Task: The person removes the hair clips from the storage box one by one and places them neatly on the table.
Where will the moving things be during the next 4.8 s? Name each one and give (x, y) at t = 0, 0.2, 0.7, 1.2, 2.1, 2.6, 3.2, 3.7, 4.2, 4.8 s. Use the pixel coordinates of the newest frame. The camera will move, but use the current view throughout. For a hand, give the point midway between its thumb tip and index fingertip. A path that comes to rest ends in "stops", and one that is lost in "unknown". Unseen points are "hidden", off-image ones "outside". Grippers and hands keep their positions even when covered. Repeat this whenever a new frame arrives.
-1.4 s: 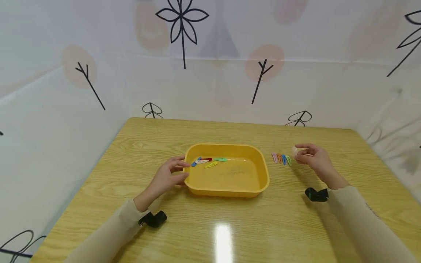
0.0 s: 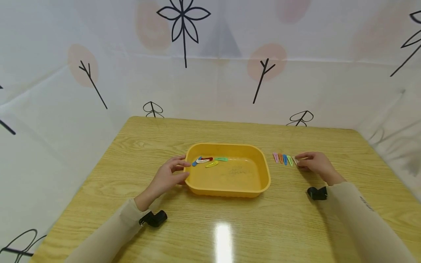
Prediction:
right hand: (303, 161) (303, 161) (302, 160) (306, 145) (278, 135) (257, 137) (236, 146) (226, 154) (221, 163) (218, 166)

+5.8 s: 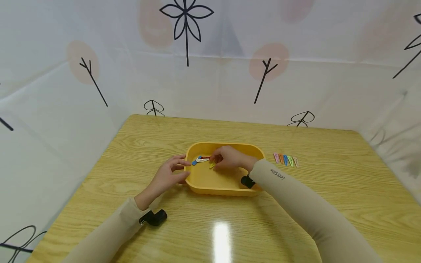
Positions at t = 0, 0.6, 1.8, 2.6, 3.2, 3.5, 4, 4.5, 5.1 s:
yellow hair clip: (212, 165) (208, 160) (205, 159) (212, 152) (223, 141) (234, 141) (250, 142) (267, 143) (287, 148)
right hand: (218, 166) (216, 164) (216, 164) (218, 152) (229, 143) (239, 143) (257, 144) (272, 145) (292, 149)

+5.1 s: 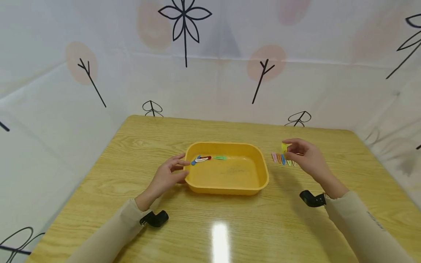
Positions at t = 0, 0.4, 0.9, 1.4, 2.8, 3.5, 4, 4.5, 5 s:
yellow hair clip: (284, 148) (294, 150) (300, 153) (299, 159) stops
right hand: (289, 148) (300, 150) (306, 152) (306, 157) (307, 158) (305, 145) (296, 138) (282, 136) (266, 135)

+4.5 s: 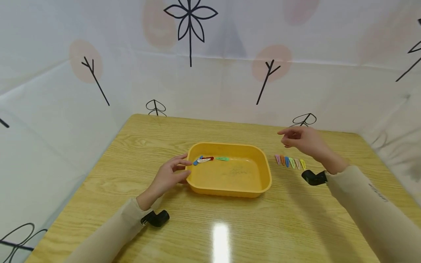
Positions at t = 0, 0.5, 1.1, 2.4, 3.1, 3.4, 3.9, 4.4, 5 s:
right hand: (287, 138) (270, 137) (248, 141) (217, 161) (212, 163) (210, 163) (210, 166) stops

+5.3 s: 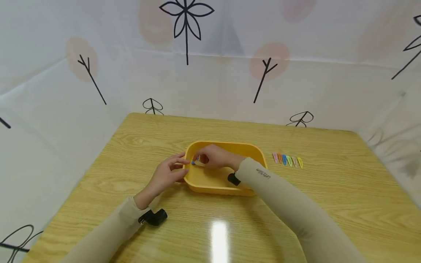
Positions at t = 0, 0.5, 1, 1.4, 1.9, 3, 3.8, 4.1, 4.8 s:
white hair clip: (198, 162) (199, 150) (210, 142) (224, 141) (238, 143) (272, 148) (296, 151) (304, 153) (307, 160)
right hand: (204, 163) (205, 151) (217, 144) (230, 142) (244, 143) (278, 146) (302, 149) (309, 153) (314, 159)

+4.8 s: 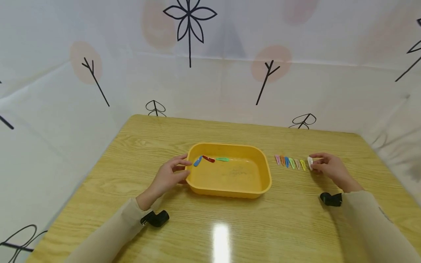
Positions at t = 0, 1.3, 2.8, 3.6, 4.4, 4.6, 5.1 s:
right hand: (317, 161) (315, 164) (295, 145) (266, 142) (239, 146) (233, 149) (221, 156)

